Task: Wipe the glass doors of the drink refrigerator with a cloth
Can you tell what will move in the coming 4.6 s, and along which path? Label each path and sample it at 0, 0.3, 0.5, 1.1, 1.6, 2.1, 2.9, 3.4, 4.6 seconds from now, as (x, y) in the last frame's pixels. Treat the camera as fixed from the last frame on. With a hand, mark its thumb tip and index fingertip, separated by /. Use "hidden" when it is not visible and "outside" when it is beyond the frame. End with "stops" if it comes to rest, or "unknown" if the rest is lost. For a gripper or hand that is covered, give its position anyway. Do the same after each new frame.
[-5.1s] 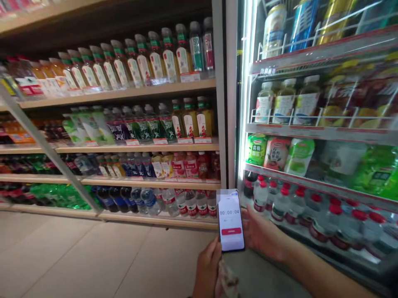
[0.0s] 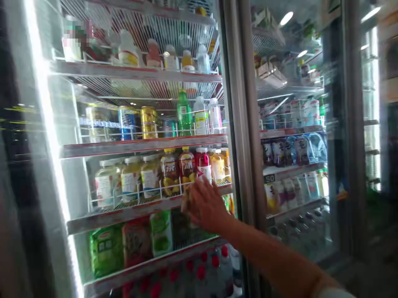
crumpled patterned cloth: (188, 203) (206, 178) (217, 148) (169, 166) (169, 145) (161, 152) (181, 214) (189, 199) (164, 185)
right hand: (195, 207)/(191, 187) (218, 187)/(204, 179) (221, 157)/(213, 142) (179, 181)/(161, 169) (173, 159)/(160, 142) (164, 164)/(147, 149) (191, 219)/(176, 213) (196, 212)/(181, 203) (173, 197)/(156, 187)

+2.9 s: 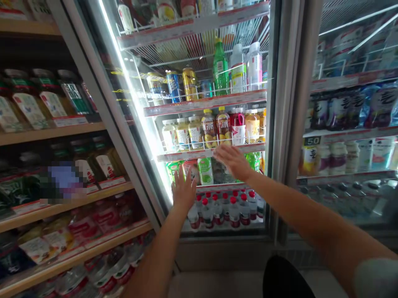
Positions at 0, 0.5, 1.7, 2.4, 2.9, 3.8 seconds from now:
crumpled patterned cloth: (219, 156) (225, 147) (206, 134) (182, 155) (197, 159) (194, 149)
left hand: (194, 180)/(190, 168) (196, 184)/(191, 171) (193, 178)/(190, 165) (198, 187)/(191, 165) (184, 169)/(170, 153) unknown
right hand: (226, 160)/(215, 155) (230, 157)/(219, 148) (213, 144)/(202, 135) (185, 155)/(175, 154) (201, 164)/(191, 162) (180, 174)/(165, 155)

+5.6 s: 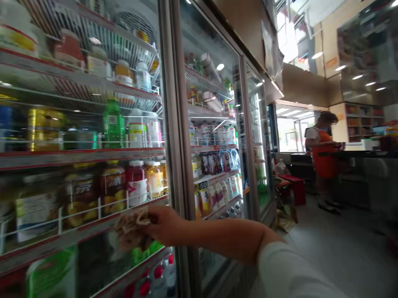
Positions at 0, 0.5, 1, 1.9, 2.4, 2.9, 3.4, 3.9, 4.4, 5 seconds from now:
crumpled patterned cloth: (131, 231) (124, 227) (73, 198) outside outside outside (66, 292) (88, 241) (106, 234) (127, 197)
right hand: (127, 232)/(128, 227) (128, 230)/(114, 228) (78, 210)/(57, 199) (5, 277)/outside (27, 296)/outside (30, 297)/outside (82, 289)/outside (108, 239)/(78, 240) (111, 240)/(101, 234) (176, 202)/(170, 190)

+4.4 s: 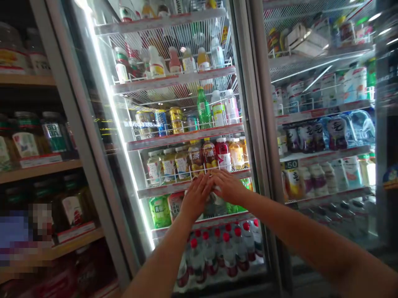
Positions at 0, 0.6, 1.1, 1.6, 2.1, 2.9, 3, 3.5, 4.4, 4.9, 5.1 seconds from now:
crumpled patterned cloth: (213, 182) (220, 161) (197, 147) (196, 163) (186, 168) (181, 168) (178, 165) (201, 169) (166, 183) (169, 190) (169, 193)
left hand: (206, 193)/(214, 179) (221, 173)/(231, 164) (213, 160)/(218, 146) (208, 176)/(213, 161) (197, 178)/(202, 164) (190, 179)/(196, 166) (189, 176)/(190, 161) (211, 182)/(218, 169) (176, 190)/(175, 177) (235, 228)/(244, 221) (226, 227)/(238, 225)
right hand: (216, 187)/(210, 182) (260, 172)/(254, 159) (248, 176)/(240, 165) (249, 176)/(239, 167) stops

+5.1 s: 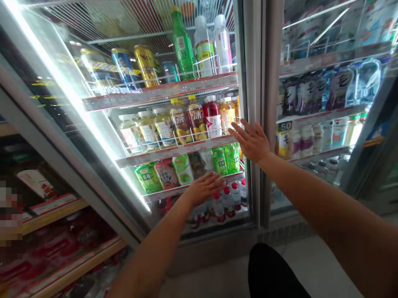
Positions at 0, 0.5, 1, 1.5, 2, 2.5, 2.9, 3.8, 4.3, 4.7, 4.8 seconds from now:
crumpled patterned cloth: (147, 160) (152, 168) (161, 170) (169, 173) (149, 171) (143, 153) (138, 138) (168, 157) (138, 139) (175, 168) (168, 160)
left hand: (212, 189)/(224, 186) (168, 177)/(167, 161) (209, 218)/(218, 212) (171, 182)/(183, 172) (159, 176)/(158, 161) (193, 202)/(205, 195) (150, 150)/(152, 130) (173, 170)/(184, 155) (153, 151)/(154, 132) (175, 181)/(191, 171) (166, 173)/(182, 160)
right hand: (242, 138)/(228, 129) (241, 140)/(229, 130) (241, 139)/(229, 130) (240, 140)/(229, 130) (241, 140)/(229, 131) (241, 141)/(228, 131) (241, 141)/(229, 131) (236, 146)/(229, 131) stops

